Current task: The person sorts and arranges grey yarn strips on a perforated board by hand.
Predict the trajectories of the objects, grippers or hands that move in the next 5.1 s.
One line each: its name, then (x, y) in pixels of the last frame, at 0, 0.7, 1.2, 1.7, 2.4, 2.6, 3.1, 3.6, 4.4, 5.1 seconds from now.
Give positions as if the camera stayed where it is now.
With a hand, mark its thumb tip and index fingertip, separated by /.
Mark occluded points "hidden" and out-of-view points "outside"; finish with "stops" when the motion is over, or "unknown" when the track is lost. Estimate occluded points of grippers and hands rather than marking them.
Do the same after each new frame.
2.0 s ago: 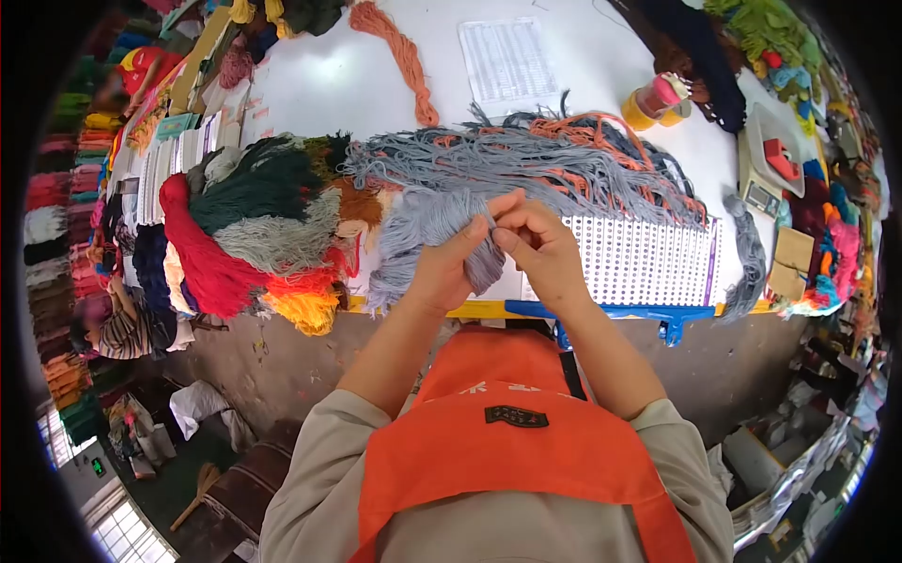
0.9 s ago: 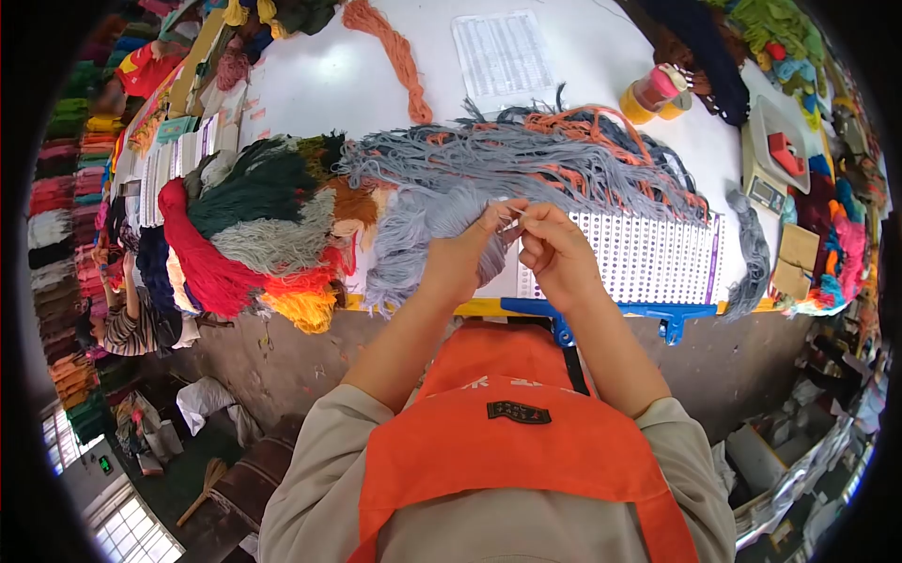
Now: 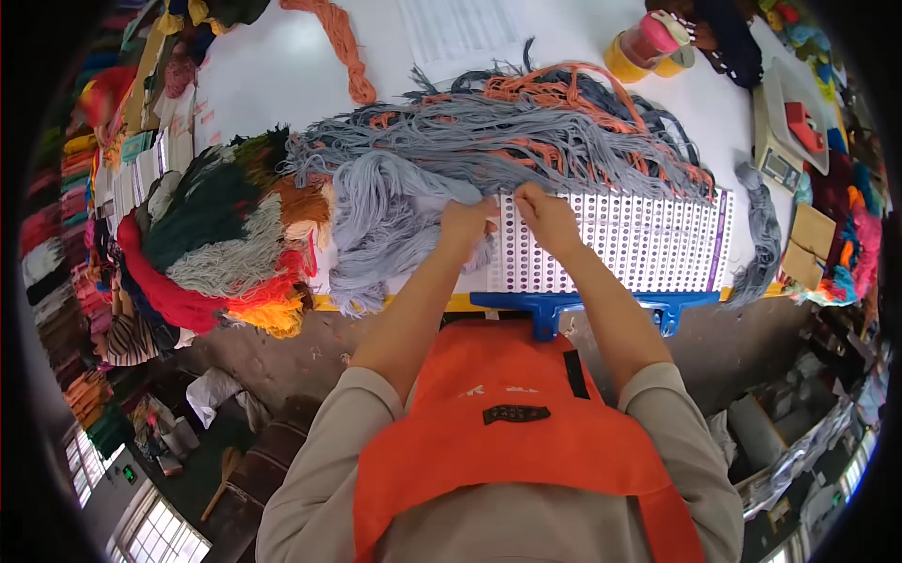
light blue-grey yarn bundle: (392, 221) (397, 213) (396, 212) (348, 226) (333, 293) (342, 301) (386, 271) (370, 237) (423, 214) (419, 213)
left hand: (494, 199)/(495, 208) (486, 197)/(489, 202) (455, 205)/(451, 210) (374, 197)/(397, 183) (404, 273)/(433, 255) (418, 283)/(451, 258) (481, 239)/(504, 227) (385, 218)/(397, 210) (524, 210)/(517, 221) (404, 184)/(407, 193)
right hand: (522, 202)/(525, 197) (520, 200)/(524, 196) (512, 212)/(521, 200) (493, 213)/(497, 200) (439, 285)/(436, 279) (453, 290)/(449, 287) (526, 242)/(519, 238) (715, 229)/(718, 217) (536, 202)/(542, 193) (531, 214)/(537, 199)

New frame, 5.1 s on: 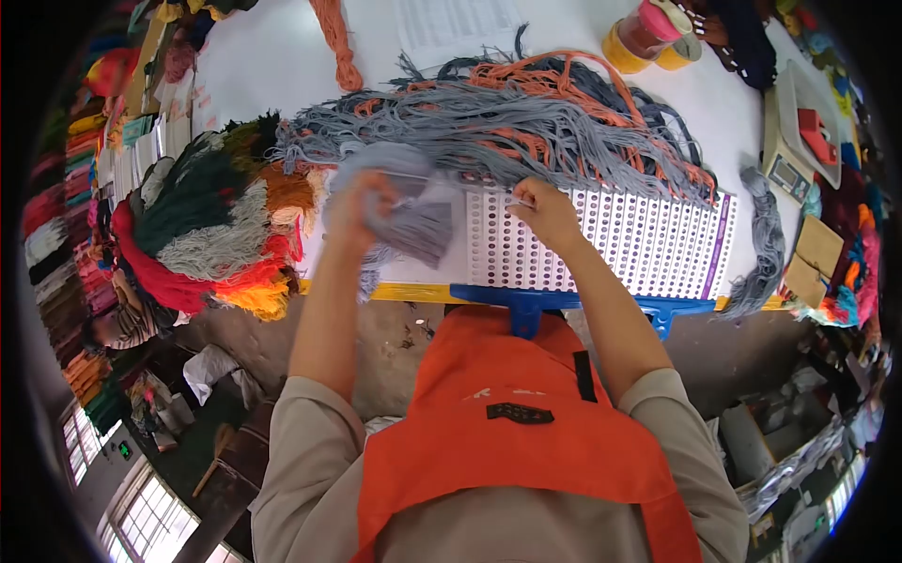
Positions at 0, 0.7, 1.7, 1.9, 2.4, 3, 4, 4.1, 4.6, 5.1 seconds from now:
light blue-grey yarn bundle: (390, 204) (335, 260) (401, 200) (407, 201) (411, 194) (353, 191) (391, 226) (394, 225) (396, 220) (346, 213)
left hand: (376, 174)/(379, 184) (404, 231)/(450, 200) (513, 197)/(512, 208) (517, 197)/(516, 207) (508, 197)/(516, 199) (294, 146)/(304, 149) (486, 195)/(513, 177) (490, 193)/(515, 179) (486, 185)/(509, 184) (328, 194)/(344, 186)
right hand: (512, 208)/(519, 192) (443, 244)/(442, 235) (534, 195)/(536, 193) (530, 197)/(535, 189) (537, 197)/(540, 187) (524, 205)/(535, 195) (509, 213)/(508, 197) (510, 211)/(510, 196) (547, 207)/(536, 206) (767, 277)/(767, 278)

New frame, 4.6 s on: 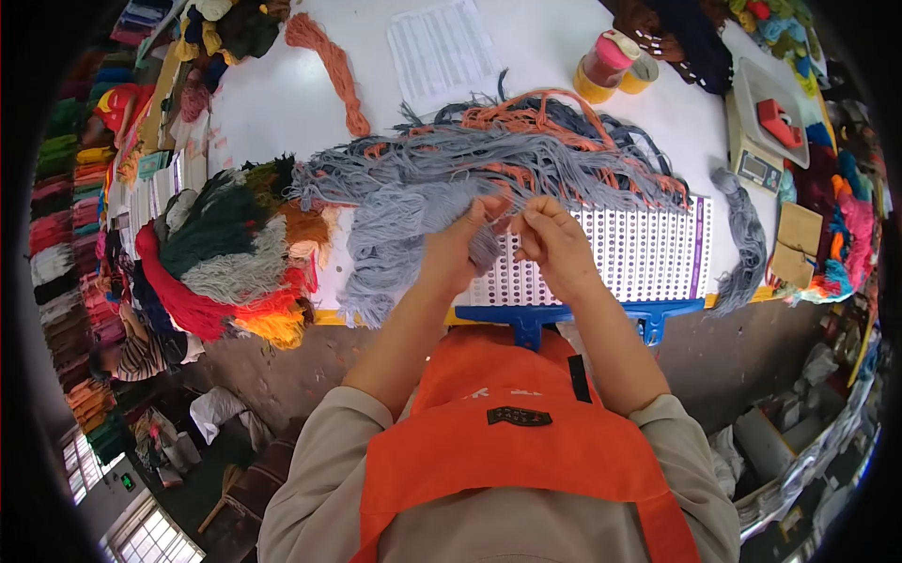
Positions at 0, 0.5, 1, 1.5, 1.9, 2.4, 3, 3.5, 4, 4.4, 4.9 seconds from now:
light blue-grey yarn bundle: (409, 236) (363, 240) (420, 212) (427, 218) (430, 218) (428, 219) (425, 220) (335, 239) (347, 308) (373, 310) (416, 284)
left hand: (479, 204)/(498, 202) (348, 223)/(360, 217) (419, 136)/(419, 135) (521, 215)/(519, 221) (522, 215)/(521, 223) (510, 215)/(512, 223) (499, 222)/(500, 229) (227, 251)/(290, 182) (389, 289)/(456, 244) (452, 295)/(484, 274) (517, 261)/(527, 245)
right hand: (528, 216)/(520, 217) (744, 261)/(745, 263) (557, 221)/(559, 220) (534, 216)/(537, 212) (533, 215)/(540, 208) (537, 215)/(541, 208) (531, 228)/(537, 215) (525, 227)/(533, 218) (432, 301)/(433, 290) (485, 303)/(480, 301) (541, 266)/(534, 267)

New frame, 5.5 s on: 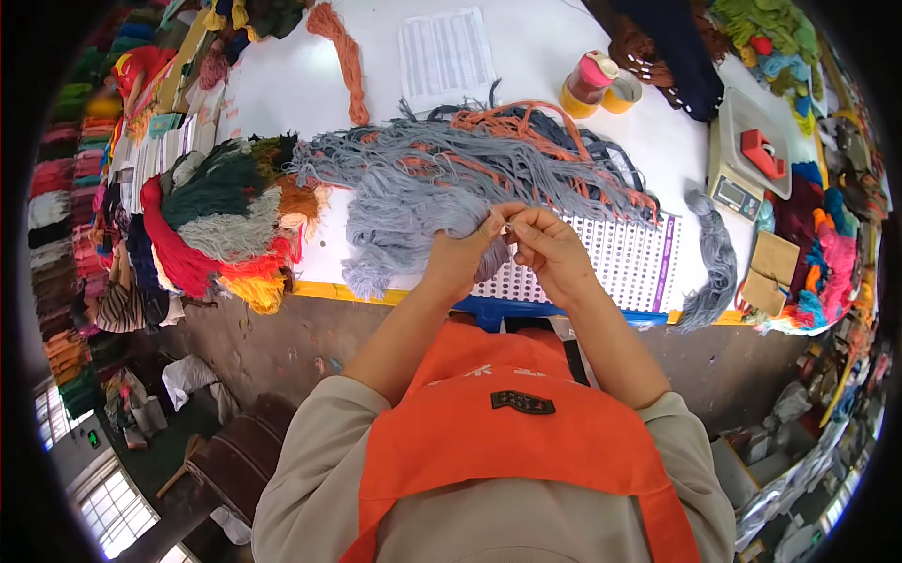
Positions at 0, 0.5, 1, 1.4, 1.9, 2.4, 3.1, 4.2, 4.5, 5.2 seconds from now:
light blue-grey yarn bundle: (416, 228) (410, 224) (391, 221) (419, 219) (423, 210) (424, 214) (406, 214) (412, 211) (412, 207) (406, 206)
left hand: (499, 216)/(512, 212) (437, 208)/(450, 207) (446, 206)/(454, 210) (506, 212)/(499, 228) (498, 211)/(498, 215) (475, 208)/(467, 221) (444, 197)/(479, 185) (467, 188)/(486, 176) (475, 190)/(479, 172) (413, 172)/(442, 158)
right hand: (521, 223)/(512, 225) (586, 233)/(582, 227) (643, 235)/(642, 229) (519, 214)/(521, 211) (522, 213)/(526, 209) (513, 223)/(518, 215) (482, 217)/(483, 208) (491, 203)/(489, 206) (498, 193)/(495, 199) (544, 173)/(541, 175)

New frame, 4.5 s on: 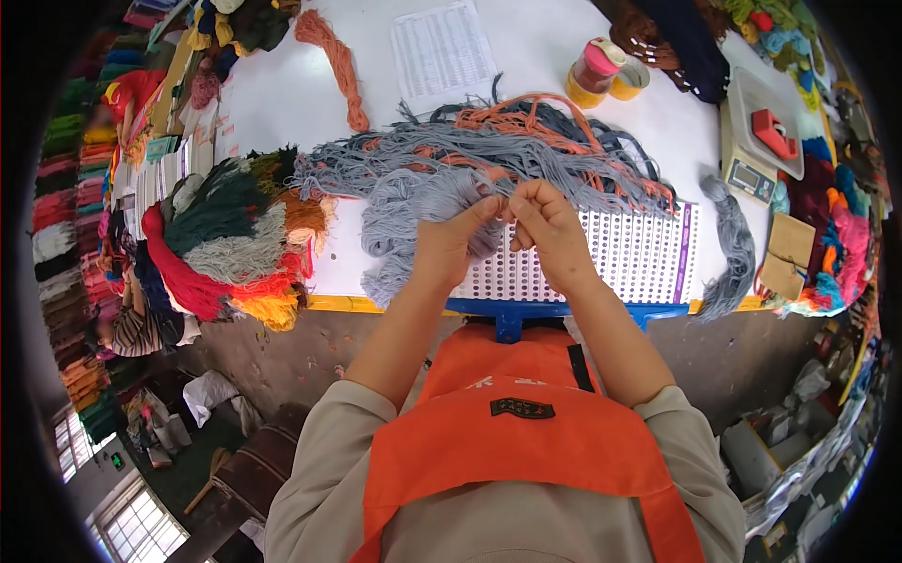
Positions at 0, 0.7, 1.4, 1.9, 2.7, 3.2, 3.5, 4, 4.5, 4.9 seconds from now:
light blue-grey yarn bundle: (423, 222) (416, 221) (398, 224) (439, 221) (445, 219) (440, 217) (383, 212) (427, 223) (425, 229) (434, 230)
left hand: (489, 200)/(492, 179) (421, 186)/(450, 166) (455, 218)/(465, 215) (534, 217)/(530, 225) (523, 213)/(525, 218) (479, 206)/(481, 211) (340, 188)/(349, 186) (464, 211)/(489, 188) (496, 212)/(515, 203) (431, 207)/(450, 214)
right hand: (514, 201)/(511, 207) (562, 176)/(557, 177) (643, 225)/(639, 217) (545, 214)/(547, 210) (549, 216)/(551, 209) (543, 223)/(547, 212) (542, 221)/(540, 209) (529, 188)/(531, 183) (520, 223)/(515, 221) (634, 205)/(629, 215)

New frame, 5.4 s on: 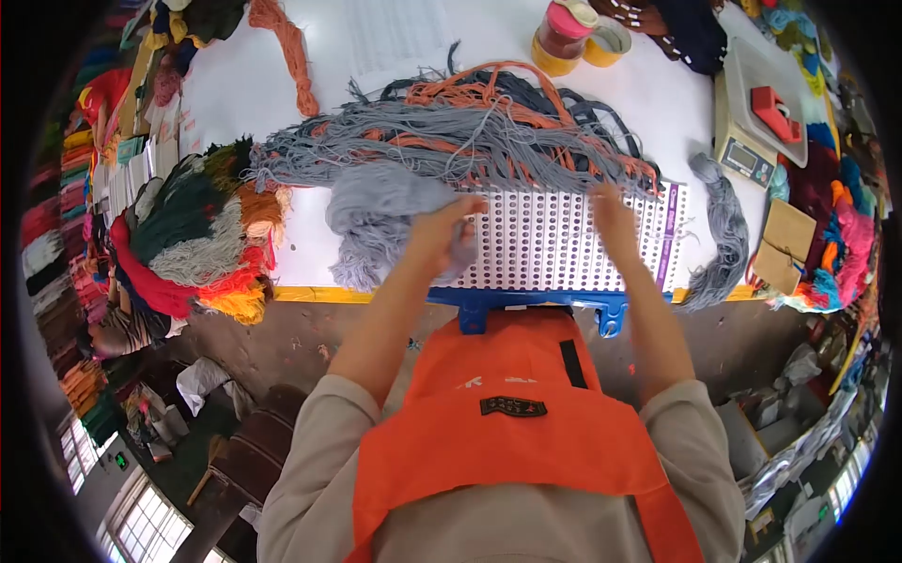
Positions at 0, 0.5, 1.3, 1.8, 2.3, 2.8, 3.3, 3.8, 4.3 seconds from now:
light blue-grey yarn bundle: (390, 221) (416, 208) (410, 211) (357, 216) (382, 239) (387, 236) (367, 220) (422, 206) (430, 198)
left hand: (466, 198)/(474, 201) (508, 194)/(505, 210) (487, 200)/(481, 199) (361, 189)/(372, 173) (455, 214)/(485, 187) (469, 206)/(489, 192) (414, 194)/(426, 187) (520, 195)/(518, 211) (515, 195)/(522, 195)
right hand: (601, 202)/(601, 195) (523, 198)/(528, 191) (517, 211)/(522, 199) (508, 210)/(515, 199) (481, 228)/(481, 224) (527, 207)/(522, 208) (686, 219)/(680, 212) (535, 200)/(540, 194) (540, 199)/(545, 195)

